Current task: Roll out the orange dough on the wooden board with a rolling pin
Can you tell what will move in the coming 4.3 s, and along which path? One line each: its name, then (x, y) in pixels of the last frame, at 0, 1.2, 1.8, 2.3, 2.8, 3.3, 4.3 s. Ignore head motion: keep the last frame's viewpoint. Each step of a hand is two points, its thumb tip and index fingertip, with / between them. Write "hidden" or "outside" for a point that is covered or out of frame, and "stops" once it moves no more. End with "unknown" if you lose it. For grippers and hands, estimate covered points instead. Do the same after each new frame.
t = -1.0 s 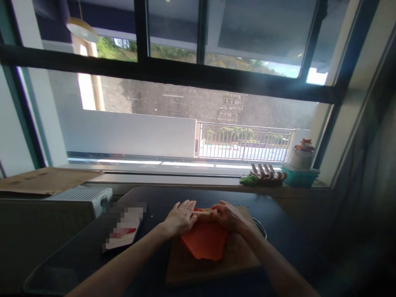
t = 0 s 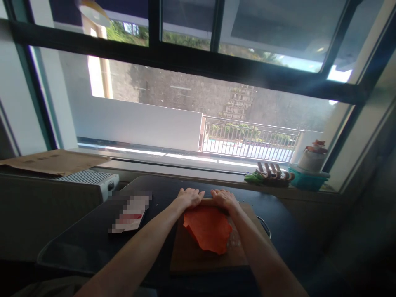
wooden rolling pin: (207, 201) (210, 206) (215, 207) (210, 204) (208, 212) (212, 208) (221, 209)
orange dough sheet: (208, 229) (208, 229) (208, 229) (208, 229) (208, 229) (208, 228) (203, 235)
left hand: (205, 192)/(201, 195) (206, 200)/(202, 195) (205, 201)/(203, 201) (205, 197)/(201, 198) (203, 216)/(205, 200) (199, 236)/(201, 237) (177, 222)/(190, 221)
right hand: (213, 191)/(213, 194) (213, 200)/(214, 201) (211, 206)/(217, 198) (214, 201)/(212, 200) (213, 214)/(210, 208) (214, 214)/(211, 209) (233, 221)/(226, 214)

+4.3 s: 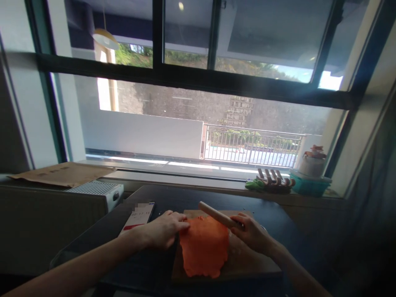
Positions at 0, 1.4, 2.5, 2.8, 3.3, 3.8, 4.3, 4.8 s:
wooden rolling pin: (222, 218) (220, 224) (221, 231) (220, 222) (222, 227) (223, 227) (222, 218) (223, 230)
left hand: (178, 232)/(191, 231) (215, 210)/(212, 206) (211, 217)/(210, 212) (212, 204)/(208, 202) (210, 213)/(209, 211) (210, 213)/(209, 210) (211, 205)/(209, 203) (209, 219)/(209, 212)
right hand: (234, 230)/(227, 223) (221, 207)/(224, 203) (217, 217)/(217, 214) (219, 203)/(220, 204) (218, 213)/(217, 212) (217, 213)/(216, 214) (217, 203)/(217, 205) (217, 217)/(216, 215)

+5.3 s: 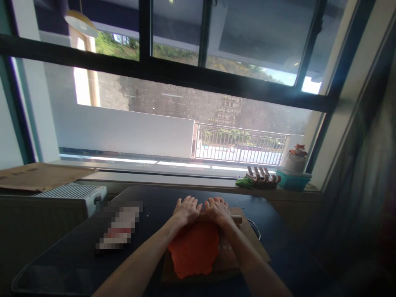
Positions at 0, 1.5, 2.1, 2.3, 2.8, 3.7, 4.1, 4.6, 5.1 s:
wooden rolling pin: (212, 217) (204, 214) (201, 228) (198, 237) (197, 235) (189, 252) (189, 255) (189, 273) (188, 232)
left hand: (201, 206)/(199, 203) (194, 196)/(192, 204) (192, 208)/(191, 203) (188, 218)/(190, 211) (190, 218)/(190, 210) (178, 238)/(180, 225) (178, 245)/(179, 228) (175, 275)/(181, 247) unknown
right hand: (206, 203)/(208, 204) (217, 202)/(216, 210) (216, 210)/(211, 202) (213, 219)/(207, 209) (216, 219)/(209, 208) (209, 241)/(204, 224) (207, 246)/(204, 231) (208, 277)/(205, 250) (187, 213)/(189, 212)

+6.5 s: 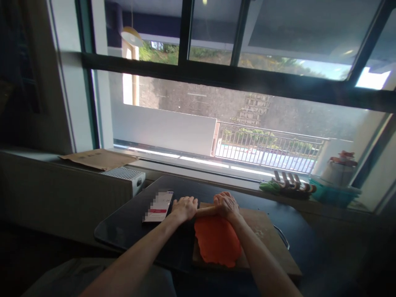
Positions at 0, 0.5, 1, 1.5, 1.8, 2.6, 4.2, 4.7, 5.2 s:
wooden rolling pin: (205, 211) (208, 215) (209, 214) (207, 208) (209, 213) (210, 215) (212, 214) (211, 212) (208, 219)
left hand: (196, 201)/(195, 205) (200, 207)/(197, 212) (200, 205)/(197, 210) (199, 198)/(196, 204) (202, 206)/(198, 211) (203, 208)/(201, 206) (206, 207)/(206, 202) (207, 203)/(207, 201) (200, 207)/(200, 205)
right hand: (215, 198)/(214, 202) (216, 206)/(216, 211) (215, 204)/(215, 202) (212, 196)/(213, 197) (215, 208)/(216, 203) (215, 214)/(217, 205) (219, 207)/(219, 210) (217, 211)/(218, 205) (221, 216)/(216, 218)

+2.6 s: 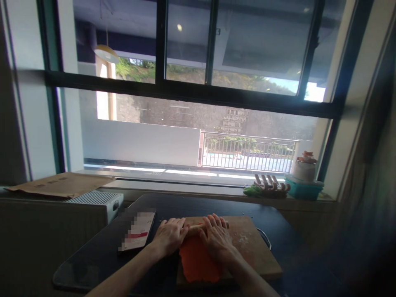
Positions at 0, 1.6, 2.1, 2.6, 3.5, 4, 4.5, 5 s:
wooden rolling pin: (197, 229) (199, 228) (198, 227) (195, 234) (201, 243) (200, 245) (207, 234) (208, 233)
orange dough sheet: (202, 256) (202, 256) (202, 256) (202, 256) (203, 250) (202, 249) (212, 237) (212, 239)
left hand: (188, 224)/(187, 222) (192, 222)/(192, 216) (193, 218)/(193, 215) (186, 223)/(187, 221) (184, 225)/(183, 235) (182, 225)/(182, 234) (190, 215)/(188, 224) (198, 216)/(195, 210)
right hand: (201, 227)/(203, 217) (205, 220)/(205, 222) (203, 224)/(204, 218) (206, 228)/(202, 232) (223, 222)/(225, 230) (217, 224)/(218, 223) (225, 217)/(225, 217) (218, 224)/(219, 217)

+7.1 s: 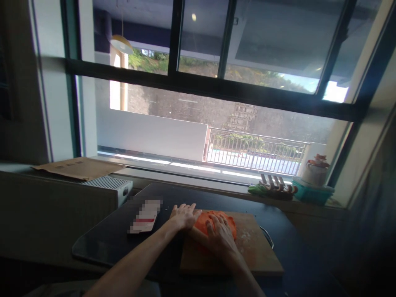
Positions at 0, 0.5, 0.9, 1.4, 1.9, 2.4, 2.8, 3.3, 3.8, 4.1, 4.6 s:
left hand: (201, 211)/(196, 205) (200, 213)/(195, 207) (196, 217)/(193, 212) (195, 219)/(193, 213) (196, 217)/(194, 211) (195, 217)/(193, 211) (198, 211)/(195, 206) (199, 208)/(194, 204) (197, 216)/(192, 208) (199, 209)/(195, 205) (195, 218)/(191, 210)
right hand: (209, 222)/(209, 217) (210, 224)/(208, 220) (206, 231)/(202, 225) (209, 235)/(203, 226) (214, 227)/(208, 220) (212, 226)/(207, 218) (212, 219)/(211, 212) (215, 216)/(213, 209) (213, 226)/(210, 216) (216, 218)/(213, 210) (210, 230)/(207, 219)

